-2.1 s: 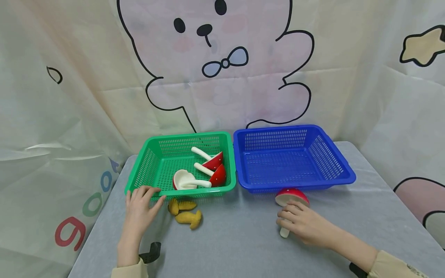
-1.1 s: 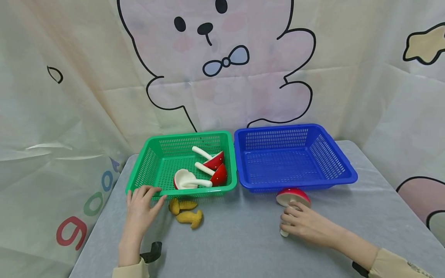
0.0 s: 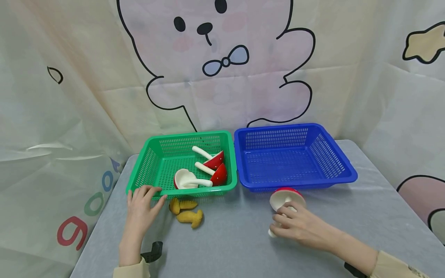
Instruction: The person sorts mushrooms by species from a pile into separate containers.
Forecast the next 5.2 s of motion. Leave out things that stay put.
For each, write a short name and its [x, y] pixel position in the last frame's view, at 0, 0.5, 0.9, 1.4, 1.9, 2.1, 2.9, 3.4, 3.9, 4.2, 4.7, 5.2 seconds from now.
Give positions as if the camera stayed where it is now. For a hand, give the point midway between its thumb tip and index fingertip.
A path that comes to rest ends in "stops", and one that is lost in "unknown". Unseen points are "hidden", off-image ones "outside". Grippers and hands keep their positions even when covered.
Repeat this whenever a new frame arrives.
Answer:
red-capped mushroom with white stem: [285, 207] [276, 206] [269, 203] [255, 193] [240, 174] [233, 167] [212, 148] [201, 151] [197, 152] [196, 154] [183, 160] [183, 160]
right hand: [280, 227] [270, 227] [265, 224] [253, 215] [237, 196] [229, 189] [206, 166] [197, 172] [194, 173] [195, 174] [198, 171] [212, 169]

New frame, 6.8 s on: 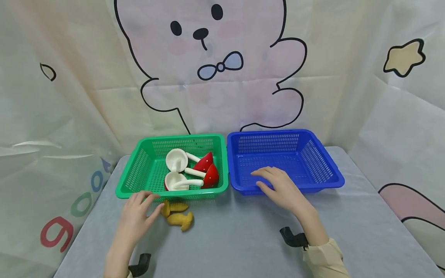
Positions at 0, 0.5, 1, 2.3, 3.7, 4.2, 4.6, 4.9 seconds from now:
yellow mushroom with curved stem: [181, 221] [181, 221] [181, 221] [182, 220] [202, 214] [221, 205] [239, 199] [244, 195]
left hand: [163, 204] [178, 214] [193, 221] [191, 224] [212, 216] [231, 209] [249, 202] [255, 199]
right hand: [256, 180] [274, 185] [288, 189] [306, 188] unknown

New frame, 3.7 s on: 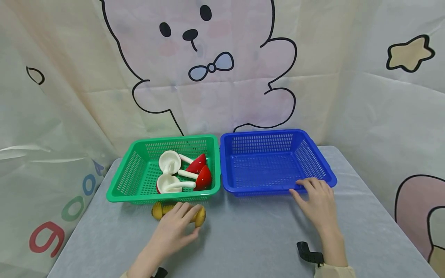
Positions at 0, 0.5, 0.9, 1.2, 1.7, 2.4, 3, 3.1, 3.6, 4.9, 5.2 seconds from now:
yellow mushroom with curved stem: [193, 216] [212, 208] [229, 201] [234, 197] [242, 188] [255, 173] [259, 163] [259, 163] [257, 165] [252, 182] [252, 182]
left hand: [203, 219] [221, 211] [239, 204] [246, 201] [252, 191] [263, 178] [267, 167] [268, 166] [266, 168] [265, 180] [264, 182]

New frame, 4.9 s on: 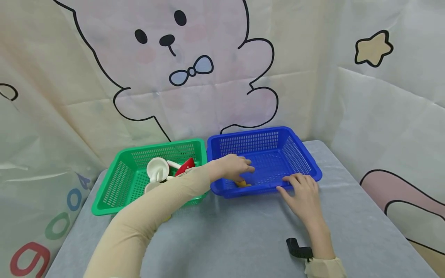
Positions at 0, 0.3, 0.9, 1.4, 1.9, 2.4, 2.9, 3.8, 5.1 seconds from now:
left hand: [252, 179] [251, 181] [245, 184] [242, 191] [234, 198] [222, 205] [206, 217] [173, 222] [166, 221]

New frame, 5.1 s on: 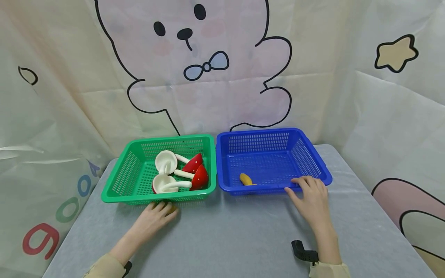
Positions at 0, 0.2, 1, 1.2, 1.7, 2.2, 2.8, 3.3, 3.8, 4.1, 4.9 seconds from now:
yellow mushroom with straight stem: [164, 208] [165, 208] [172, 209] [179, 209] [197, 209] [216, 204] [228, 186] [240, 173] [251, 168] [251, 164] hidden
left hand: [173, 214] [174, 213] [180, 215] [186, 215] [204, 215] [224, 212] [237, 193] [249, 181] [262, 176] [260, 172] [255, 158]

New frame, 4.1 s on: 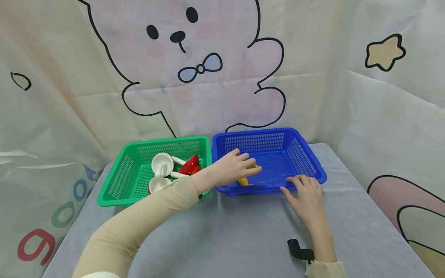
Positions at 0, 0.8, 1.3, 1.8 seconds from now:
left hand: [255, 172] [251, 158] [248, 160] [245, 161]

